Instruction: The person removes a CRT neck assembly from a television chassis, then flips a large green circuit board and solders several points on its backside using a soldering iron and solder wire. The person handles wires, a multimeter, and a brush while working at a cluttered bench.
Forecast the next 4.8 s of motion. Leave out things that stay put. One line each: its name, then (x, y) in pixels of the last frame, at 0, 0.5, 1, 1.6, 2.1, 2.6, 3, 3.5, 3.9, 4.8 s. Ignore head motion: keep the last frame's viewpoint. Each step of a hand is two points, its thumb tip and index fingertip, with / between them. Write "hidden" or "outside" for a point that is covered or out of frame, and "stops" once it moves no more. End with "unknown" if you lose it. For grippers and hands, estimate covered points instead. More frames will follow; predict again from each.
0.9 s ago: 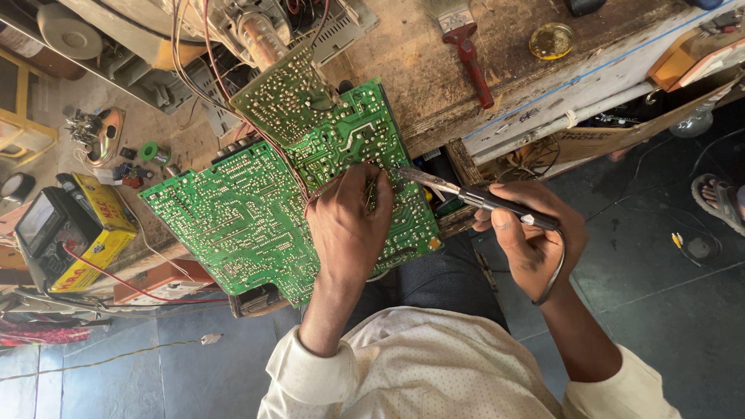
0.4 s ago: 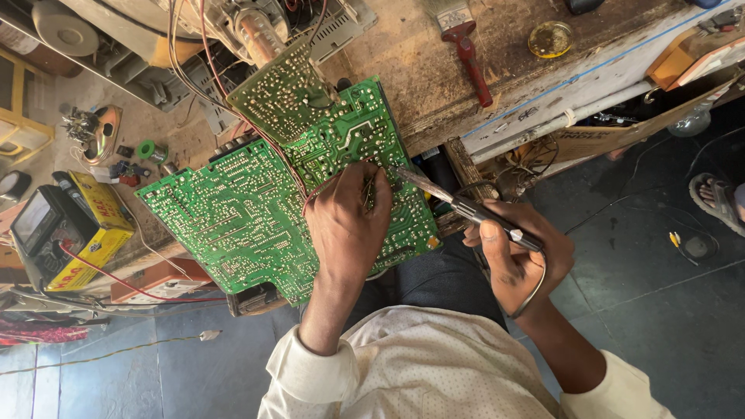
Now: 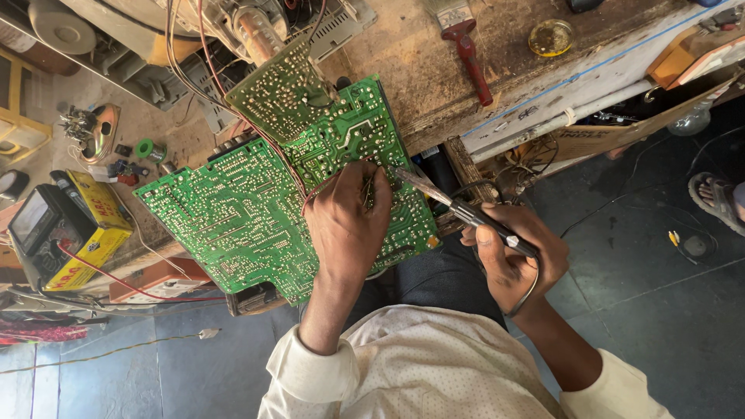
black-handled soldering iron: (464, 211) (478, 206) (479, 206) (478, 206) (479, 207) (477, 204) (481, 201) (489, 198) (490, 198) (478, 207)
short thin black wire: hidden hidden hidden hidden hidden (351, 205) (348, 206) hidden hidden (381, 184)
left hand: (379, 172)/(372, 176) (380, 171)/(372, 177) (379, 173)/(372, 178) (368, 214)/(359, 198) (380, 233)/(370, 222) (357, 269)/(368, 253) (355, 262)/(363, 248) (379, 208)/(374, 201) (381, 198)/(376, 191) (383, 188)/(377, 191)
right hand: (483, 226)/(488, 205) (500, 220)/(500, 198) (506, 219)/(505, 198) (504, 219)/(502, 199) (504, 220)/(502, 200) (502, 218)/(500, 198) (509, 215)/(506, 196) (518, 209)/(514, 190) (517, 210)/(514, 190) (504, 216)/(499, 196)

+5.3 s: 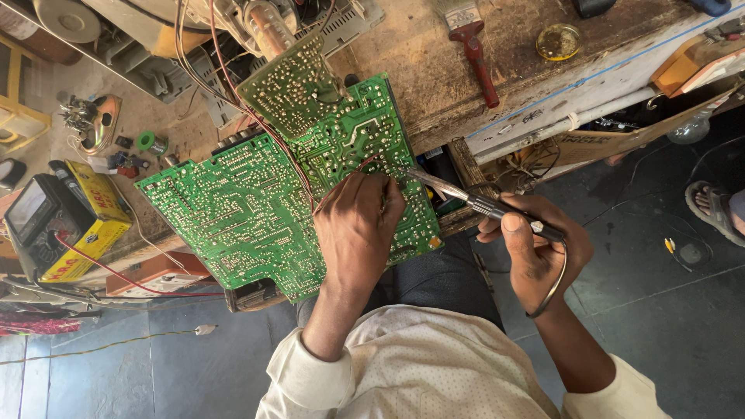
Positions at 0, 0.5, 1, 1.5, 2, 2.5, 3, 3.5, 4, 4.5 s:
black-handled soldering iron: (485, 205) (484, 203) (481, 198) (480, 198) (484, 197) (481, 197) (483, 197) (484, 194) (564, 144) (613, 94)
right hand: (511, 215)/(507, 197) (509, 212)/(504, 195) (512, 205)/(502, 195) (510, 204)/(502, 192) (518, 205)/(507, 191) (516, 202)/(504, 189) (518, 202)/(505, 188) (522, 198)/(505, 187) (619, 153)/(591, 152) (671, 106)/(642, 108)

